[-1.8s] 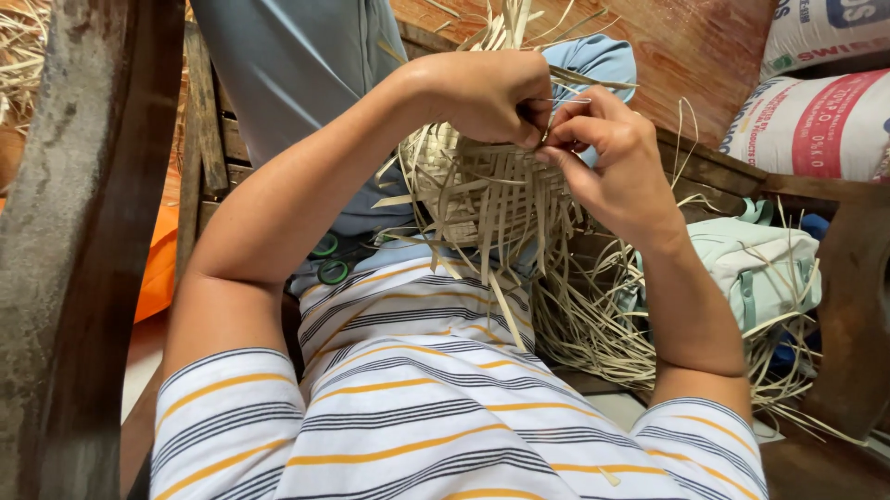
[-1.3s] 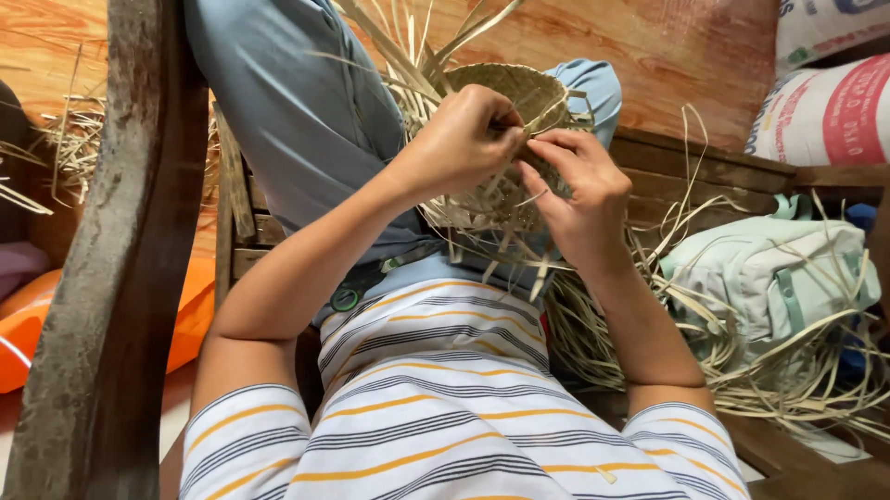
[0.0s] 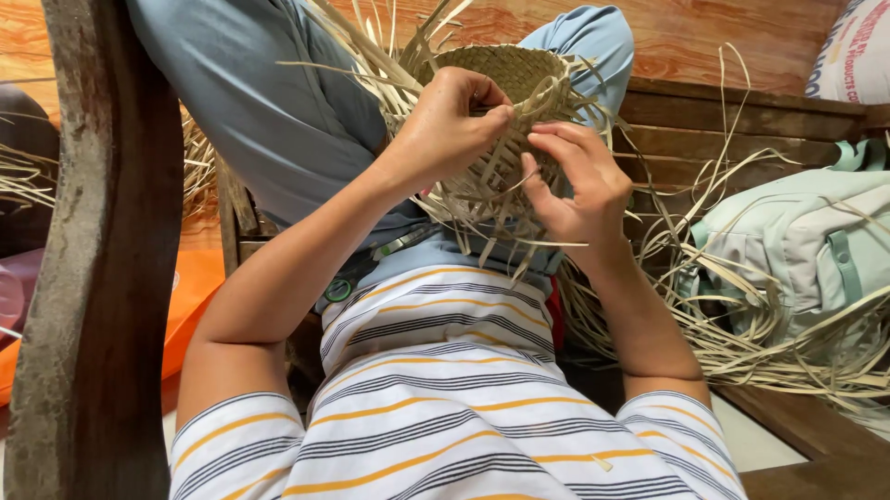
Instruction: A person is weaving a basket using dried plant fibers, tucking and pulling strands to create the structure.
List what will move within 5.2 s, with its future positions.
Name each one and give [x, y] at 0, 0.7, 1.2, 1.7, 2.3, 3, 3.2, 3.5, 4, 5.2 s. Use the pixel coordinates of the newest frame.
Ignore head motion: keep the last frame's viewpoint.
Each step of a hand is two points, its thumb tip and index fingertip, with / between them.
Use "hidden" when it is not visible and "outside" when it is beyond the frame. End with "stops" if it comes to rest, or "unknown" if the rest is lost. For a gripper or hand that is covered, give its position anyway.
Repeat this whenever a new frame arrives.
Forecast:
left hand: [503, 108]/[508, 126] [518, 107]/[509, 136] [525, 120]/[506, 151] [522, 110]/[506, 141] [528, 114]/[512, 139] [542, 99]/[518, 129] [540, 98]/[527, 128] [539, 106]/[528, 133] [541, 124]/[529, 148] [558, 120]/[551, 149]
right hand: [528, 155]/[530, 140] [527, 139]/[525, 124] [524, 133]/[537, 129] [536, 132]/[536, 120] [518, 129]/[544, 129] [547, 134]/[545, 117] [545, 131]/[544, 115] [545, 131]/[550, 118] [526, 153]/[548, 137] [530, 167]/[559, 146]

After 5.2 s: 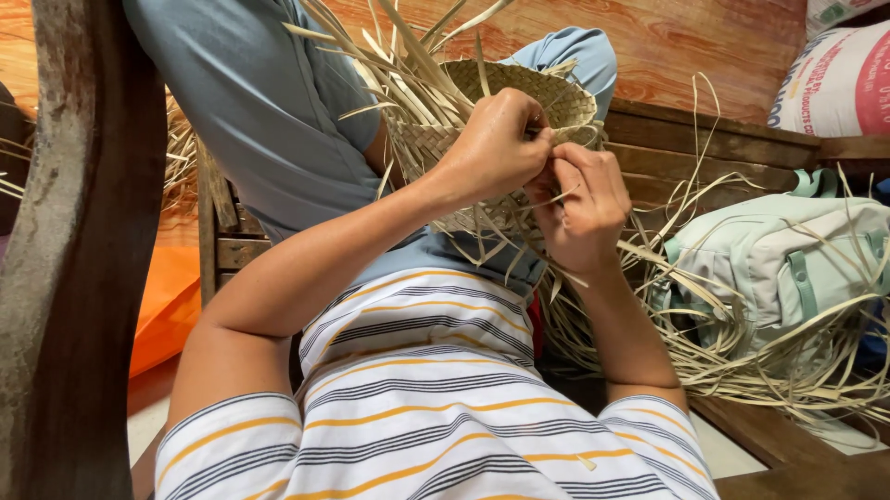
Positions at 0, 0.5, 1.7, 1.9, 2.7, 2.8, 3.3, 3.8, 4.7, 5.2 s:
woven straw basket: [498, 150] [492, 148] [507, 147] [508, 148] [494, 167] [486, 170] [479, 171] [478, 171] [476, 166] [460, 184]
left hand: [550, 131]/[543, 159] [530, 155]/[515, 169] [525, 138]/[495, 153] [523, 139]/[485, 152] [498, 159]/[501, 168] [503, 171]/[505, 172] [502, 163]/[501, 168] [488, 177]/[481, 167] [490, 161]/[488, 154] [491, 151]/[482, 149]
right hand: [524, 173]/[551, 156] [554, 155]/[552, 154] [503, 224]/[507, 221] [505, 229]/[504, 223] [542, 194]/[550, 179] [531, 180]/[540, 165] [520, 173]/[516, 164] [555, 160]/[556, 159] [523, 157]/[523, 151] [510, 153]/[515, 145]

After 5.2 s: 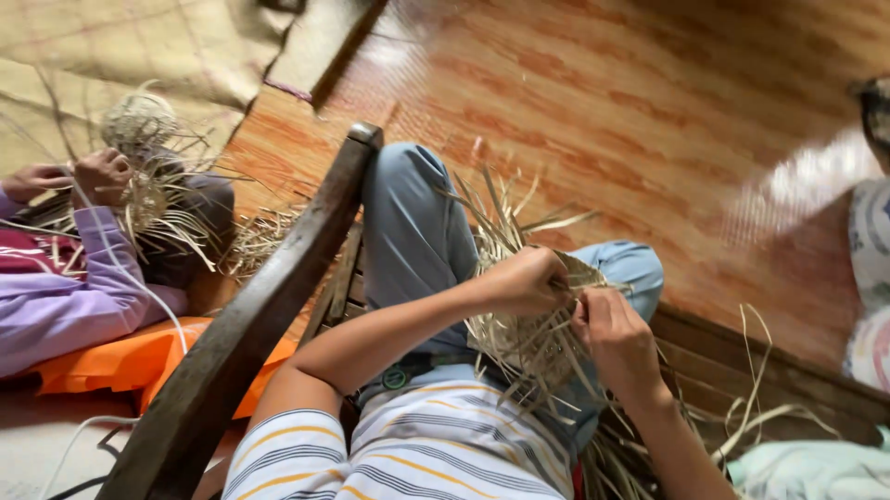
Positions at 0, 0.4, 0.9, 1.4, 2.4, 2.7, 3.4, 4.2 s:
thin pink weaving tool: hidden hidden hidden [487, 281] [490, 281] [493, 276] [385, 340] hidden
left hand: [566, 298]/[559, 297] [569, 292]/[555, 295] [567, 294]/[550, 299] [568, 295]/[560, 297] [567, 302]/[570, 295] [572, 295]/[571, 293] [441, 349]/[442, 359] [396, 371]/[421, 357]
right hand: [579, 302]/[583, 298] [580, 306]/[584, 300] [587, 299]/[580, 313] [582, 303]/[583, 293] [577, 303]/[575, 315] [584, 307]/[579, 315] [593, 297]/[593, 308] [607, 294]/[594, 294]

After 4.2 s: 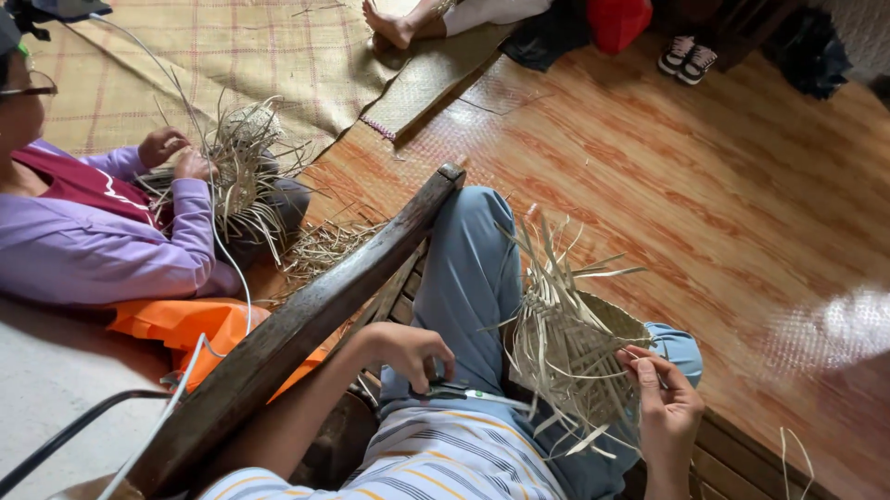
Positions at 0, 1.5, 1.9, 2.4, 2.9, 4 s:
green-handled scissors: [459, 392] [566, 390] [579, 379] [587, 372] [575, 377] [495, 406]
thin pink weaving tool: hidden [502, 411] [509, 403] [517, 401] [504, 403] hidden
left hand: [422, 389]/[447, 383] [564, 420]/[561, 414] [565, 411]/[556, 413] [571, 408]/[563, 404] [567, 402]/[569, 410] [564, 372]/[562, 371]
right hand: [644, 361]/[630, 359] [656, 353]/[652, 358] [647, 357]/[638, 361] [641, 355]/[631, 358] [636, 365]/[627, 368] [613, 344]/[609, 339]

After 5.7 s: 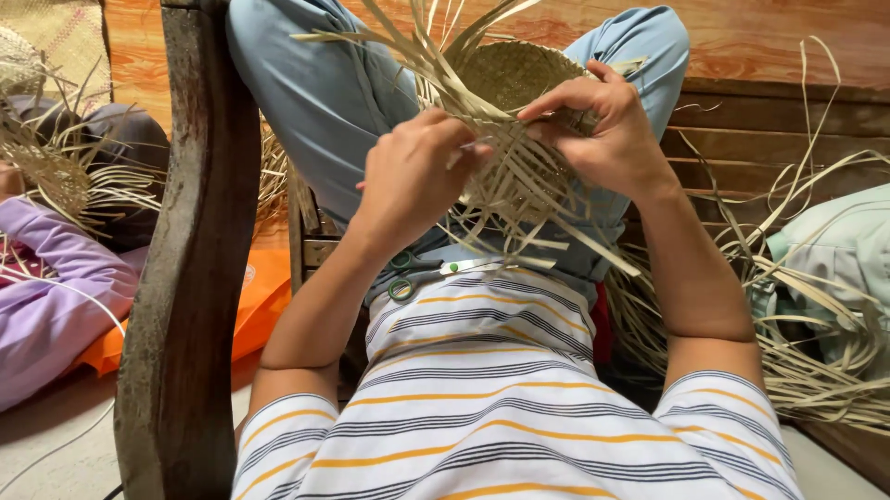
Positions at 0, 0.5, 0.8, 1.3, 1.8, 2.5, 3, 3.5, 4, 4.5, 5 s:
woven straw basket: [509, 131] [513, 130] [504, 131] [504, 138] [508, 138] [501, 134] [494, 128] [495, 130] [488, 131] stops
thin pink weaving tool: [363, 186] hidden hidden hidden [392, 140] hidden hidden hidden hidden hidden [399, 189]
left hand: [491, 147]/[468, 156] [505, 154]/[489, 149] [469, 134]/[476, 127] [512, 121]/[510, 118] [491, 147]/[494, 150] [506, 162]/[502, 172] [467, 145]/[497, 161] [498, 155]/[485, 164] [467, 132]/[501, 136] [466, 166]/[472, 131] [469, 143]/[479, 127]
right hand: [535, 129]/[524, 120] [534, 122]/[532, 105] [529, 123]/[528, 126] [542, 127]/[514, 122] [528, 126]/[516, 125] [529, 119]/[514, 118] [507, 121]/[522, 112] [518, 124]/[517, 113] [529, 132]/[516, 114] [478, 110]/[490, 96] [490, 103]/[488, 76]

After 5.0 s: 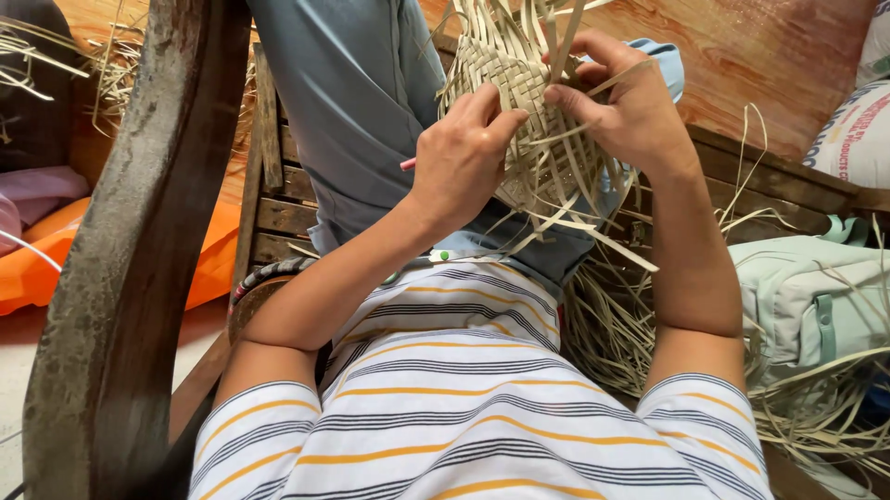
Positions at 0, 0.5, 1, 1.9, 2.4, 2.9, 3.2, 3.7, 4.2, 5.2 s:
woven straw basket: [526, 122] [528, 124] [533, 117] [523, 117] [521, 114] [511, 109] stops
thin pink weaving tool: [413, 162] [415, 160] [431, 160] [435, 170] stops
left hand: [499, 130]/[516, 116] [499, 119]/[510, 127] [516, 119]/[529, 114] [523, 123]/[541, 80] [525, 123]/[543, 74] [527, 121]/[545, 75] [528, 121]/[544, 73] [513, 132]/[543, 80] [507, 130]/[543, 77] [517, 130]/[544, 77]
right hand: [539, 94]/[545, 65] [539, 93]/[547, 73] [555, 104]/[554, 88] [654, 71]/[561, 83] [558, 135]/[580, 105] [555, 94]/[578, 77] [562, 84]/[580, 76] [564, 99]/[567, 94] [565, 103]/[570, 100] [556, 101]/[570, 101]

